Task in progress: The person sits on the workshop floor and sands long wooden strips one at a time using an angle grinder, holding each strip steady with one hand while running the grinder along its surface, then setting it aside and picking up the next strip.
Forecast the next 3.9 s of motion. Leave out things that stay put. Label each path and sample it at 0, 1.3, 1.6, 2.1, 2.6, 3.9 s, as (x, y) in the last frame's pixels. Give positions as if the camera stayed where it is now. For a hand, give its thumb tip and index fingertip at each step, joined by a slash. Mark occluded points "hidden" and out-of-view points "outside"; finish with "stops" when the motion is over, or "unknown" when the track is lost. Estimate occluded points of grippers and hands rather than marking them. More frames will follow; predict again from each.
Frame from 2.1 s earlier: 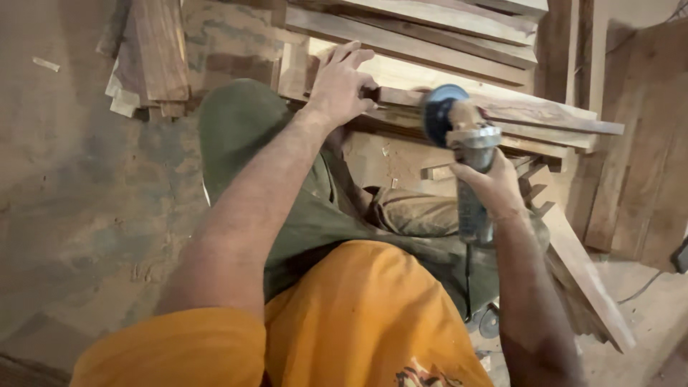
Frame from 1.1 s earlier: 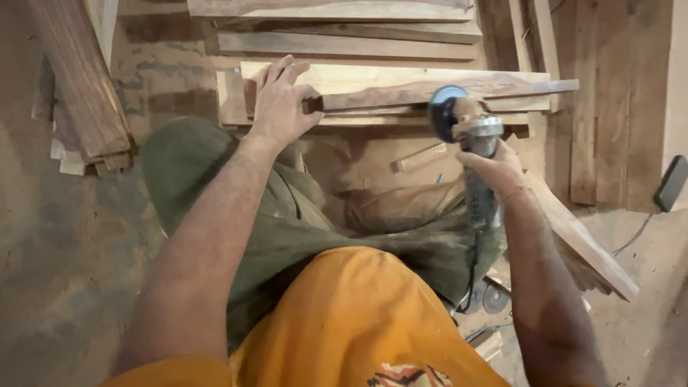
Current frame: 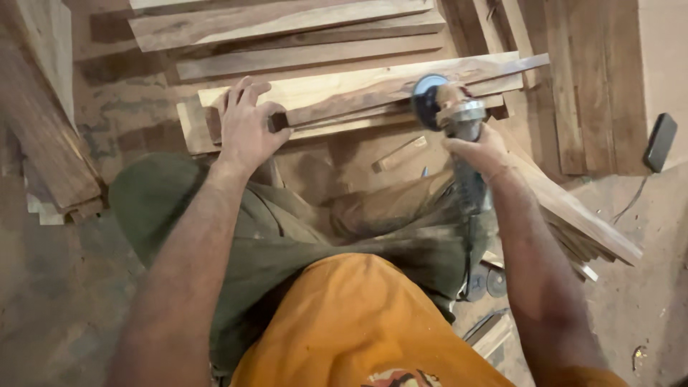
angle grinder: (462, 131) (431, 133) (476, 130) (373, 144) (493, 124) (483, 120)
long two-tone wooden strip: (411, 91) (375, 96) (378, 94) (383, 95) (384, 92) (312, 105)
left hand: (290, 131)/(284, 113) (242, 136)/(232, 119) (243, 137)/(232, 118) (268, 133)/(261, 114) (264, 133)/(256, 113) (271, 126)/(263, 107)
right hand: (446, 142)/(452, 129) (419, 154)/(429, 134) (459, 136)/(463, 126) (373, 169)/(388, 139) (476, 125)/(485, 120) (469, 122)/(475, 118)

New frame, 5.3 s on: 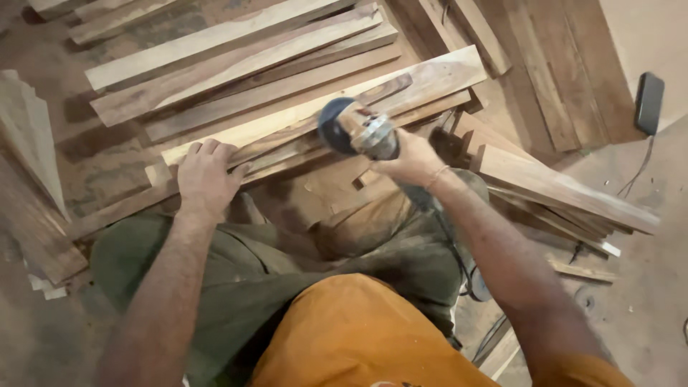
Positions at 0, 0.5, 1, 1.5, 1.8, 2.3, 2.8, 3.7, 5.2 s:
angle grinder: (376, 144) (441, 122) (391, 137) (469, 122) (473, 152) (473, 168) (473, 170) (478, 167) (337, 171)
long two-tone wooden strip: (249, 154) (247, 152) (250, 153) (247, 152) (257, 148) (269, 138) (330, 134) (336, 144) (369, 111)
left hand: (248, 166)/(235, 151) (246, 166)/(233, 151) (247, 166)/(233, 151) (248, 167)/(233, 152) (251, 164)/(234, 149) (261, 158)/(242, 132) (293, 157)/(272, 137) (314, 158)/(304, 142) (242, 173)/(230, 158)
right hand: (375, 168)/(386, 139) (428, 135)/(436, 125) (388, 161)/(399, 142) (452, 127)/(460, 120) (468, 156)/(464, 152) (480, 170)/(463, 161) (481, 171)/(464, 163) (489, 172)/(471, 163) (331, 198)/(345, 162)

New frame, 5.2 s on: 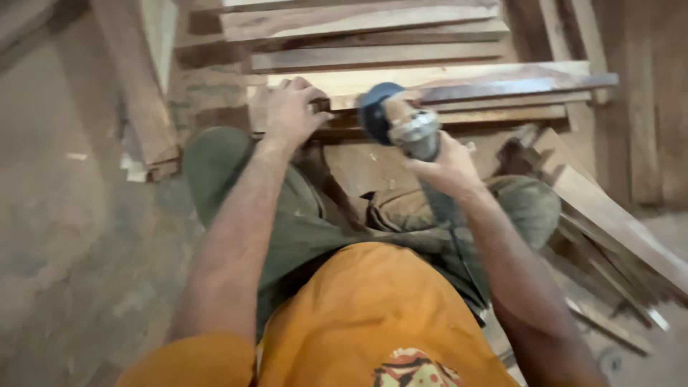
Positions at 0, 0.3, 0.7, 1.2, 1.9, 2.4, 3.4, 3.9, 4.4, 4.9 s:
angle grinder: (418, 141) (421, 143) (514, 145) (418, 137) (415, 134) (482, 145) (462, 137) (482, 144) (442, 136) (489, 140)
long two-tone wooden strip: (469, 91) (465, 93) (460, 93) (460, 91) (455, 93) (456, 93) (458, 94) (459, 93) (466, 91) (454, 92)
right hand: (405, 163)/(428, 136) (411, 165)/(431, 142) (497, 149)/(505, 144) (405, 155)/(420, 132) (402, 155)/(417, 126) (464, 151)/(473, 143) (446, 156)/(463, 136) (465, 154)/(475, 144) (429, 159)/(448, 136) (471, 149)/(482, 139)

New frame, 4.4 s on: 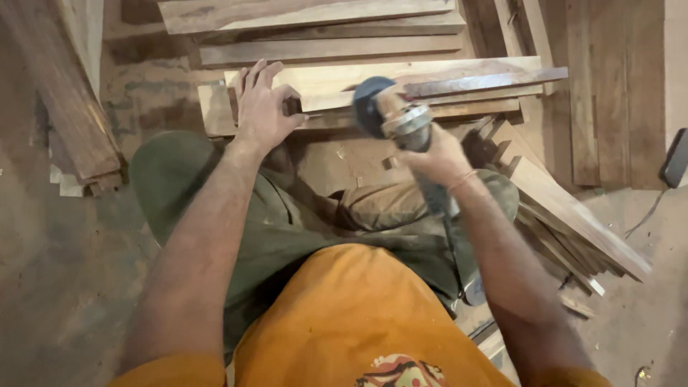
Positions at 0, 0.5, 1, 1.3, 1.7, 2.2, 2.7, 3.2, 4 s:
angle grinder: (411, 133) (455, 136) (380, 135) (449, 129) (458, 132) (425, 125) (495, 132) (386, 129) (487, 128)
long two-tone wooden strip: (432, 88) (421, 89) (395, 84) (393, 84) (393, 82) (392, 80) (390, 85) (356, 92) (349, 93)
left hand: (302, 120)/(293, 102) (288, 118)/(281, 102) (249, 117)/(240, 90) (246, 116)/(239, 92) (273, 116)/(260, 79) (304, 109)/(295, 89) (287, 112)/(279, 92) stops
right hand: (400, 157)/(416, 132) (439, 146)/(448, 135) (375, 159)/(392, 131) (435, 147)/(445, 132) (442, 142)/(448, 131) (414, 146)/(429, 126) (480, 134)/(486, 131) (380, 152)/(396, 125) (470, 130)/(474, 125)

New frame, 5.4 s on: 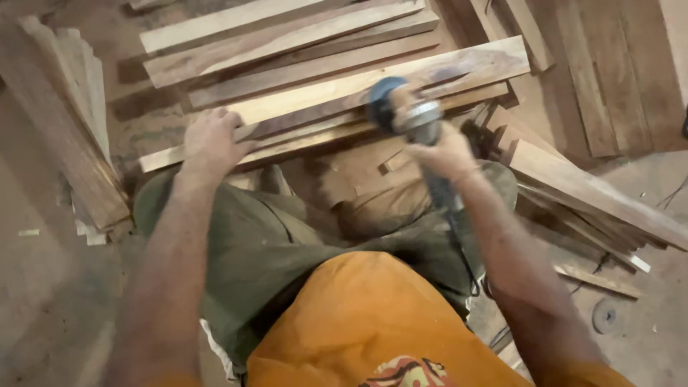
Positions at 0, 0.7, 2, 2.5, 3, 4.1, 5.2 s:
angle grinder: (421, 129) (457, 117) (479, 120) (461, 118) (507, 138) (494, 153) (424, 127)
long two-tone wooden strip: (307, 117) (289, 122) (299, 119) (299, 117) (313, 113) (403, 85) (391, 86)
left hand: (256, 147)/(239, 126) (290, 135)/(277, 118) (290, 133)/(276, 117) (289, 133)/(276, 119) (281, 135)/(268, 116) (302, 140)/(286, 111) (269, 143)/(261, 125)
right hand: (412, 150)/(423, 135) (445, 131)/(454, 117) (462, 131)/(469, 123) (444, 131)/(455, 122) (500, 139)/(498, 133) (497, 155)/(486, 151) (414, 145)/(423, 130)

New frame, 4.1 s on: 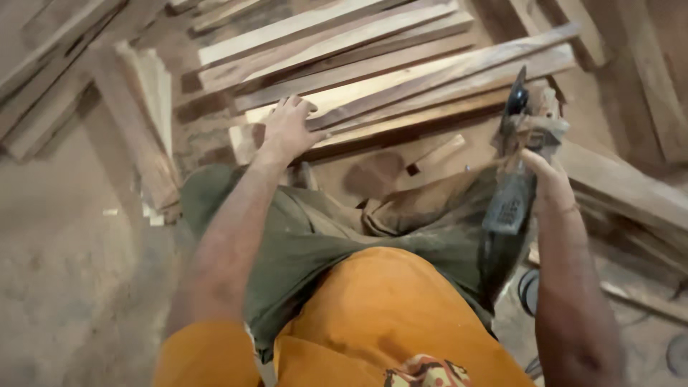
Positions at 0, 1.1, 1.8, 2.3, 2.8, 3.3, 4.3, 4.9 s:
angle grinder: (525, 151) (446, 124) (397, 136) (361, 134) (378, 136) (430, 132) (396, 133) (372, 139)
long two-tone wooden strip: (425, 84) (410, 84) (411, 84) (402, 87) stops
left hand: (327, 138)/(313, 112) (297, 141)/(291, 124) (300, 139)/(295, 119) (290, 131)/(297, 117) (301, 135)/(297, 121) (301, 135)/(297, 120) (304, 135)/(297, 120) (299, 133)/(298, 119)
right hand: (526, 153)/(516, 149) (434, 142)/(446, 127) (386, 155)/(398, 128) (353, 157)/(365, 126) (369, 155)/(380, 122) (415, 144)/(427, 131) (386, 154)/(398, 128) (363, 160)/(376, 135)

